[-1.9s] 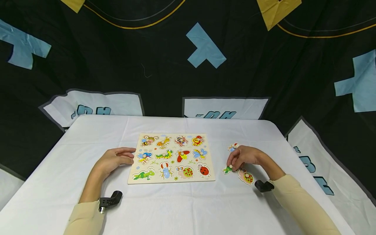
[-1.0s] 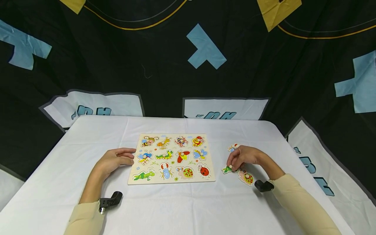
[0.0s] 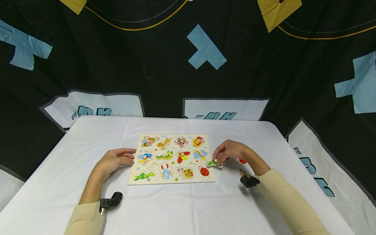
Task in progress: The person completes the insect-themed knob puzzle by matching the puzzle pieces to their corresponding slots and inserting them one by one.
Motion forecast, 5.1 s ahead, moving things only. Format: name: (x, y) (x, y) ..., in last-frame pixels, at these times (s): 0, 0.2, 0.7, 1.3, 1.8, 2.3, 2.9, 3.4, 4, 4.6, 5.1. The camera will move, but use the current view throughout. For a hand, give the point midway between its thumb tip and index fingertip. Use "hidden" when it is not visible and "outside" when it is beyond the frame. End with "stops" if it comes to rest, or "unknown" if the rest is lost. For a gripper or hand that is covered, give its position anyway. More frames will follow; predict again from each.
green grasshopper puzzle piece: (214, 163) (209, 162) (195, 160) (177, 164) (163, 167) (152, 172) (145, 176) stops
right hand: (211, 161) (205, 159) (190, 158) (174, 161) (160, 165) (150, 169) (143, 173) (140, 174) (141, 175) (141, 173) (154, 163)

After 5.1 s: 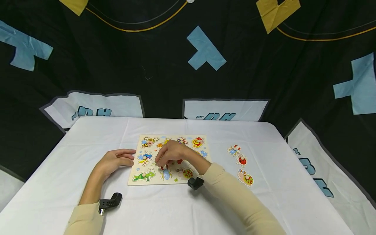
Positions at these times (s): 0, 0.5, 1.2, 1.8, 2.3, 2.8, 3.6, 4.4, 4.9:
blue stag beetle puzzle piece: (234, 150) (234, 150) (234, 150) (234, 150) (234, 150) (233, 151) (233, 150) (232, 150) (225, 150)
right hand: (154, 163) (178, 148) (204, 141) (223, 140) (228, 144) (229, 147) (229, 148) (227, 147) (220, 148)

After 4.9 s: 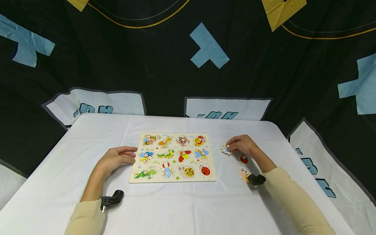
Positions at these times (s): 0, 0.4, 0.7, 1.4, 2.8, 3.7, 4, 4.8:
blue stag beetle puzzle piece: (227, 149) (220, 151) (214, 152) (209, 153) (181, 163) (168, 171) stops
right hand: (222, 147) (215, 148) (209, 149) (204, 151) (176, 161) (164, 169) stops

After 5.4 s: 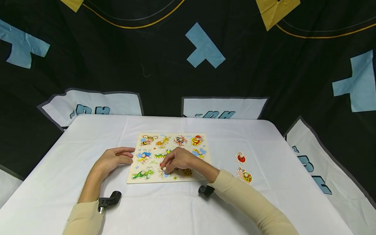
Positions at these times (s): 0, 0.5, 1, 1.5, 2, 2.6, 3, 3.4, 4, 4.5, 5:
right hand: (160, 170) (160, 170) (167, 164) (184, 155) (200, 152) (221, 154) (229, 158) (235, 164) (239, 172) stops

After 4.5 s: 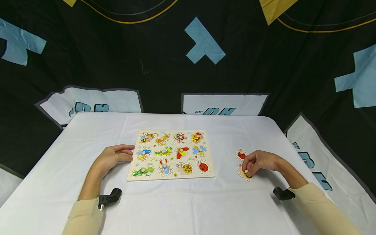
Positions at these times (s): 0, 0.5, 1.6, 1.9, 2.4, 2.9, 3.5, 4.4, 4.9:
yellow and pink snail puzzle piece: (245, 173) (244, 173) (230, 166) (224, 165) (213, 163) (203, 165) (192, 167) (185, 168) (184, 169)
right hand: (241, 171) (241, 171) (226, 164) (220, 163) (209, 162) (199, 163) (189, 164) (181, 166) (181, 167)

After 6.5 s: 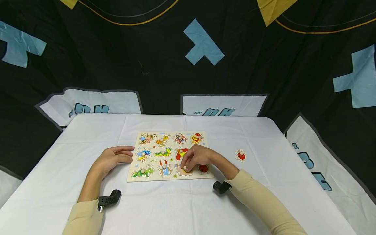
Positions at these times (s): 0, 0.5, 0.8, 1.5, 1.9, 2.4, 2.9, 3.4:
right hand: (180, 169) (180, 169) (180, 169) (180, 168) (180, 169) (185, 164) (200, 154) (215, 149)

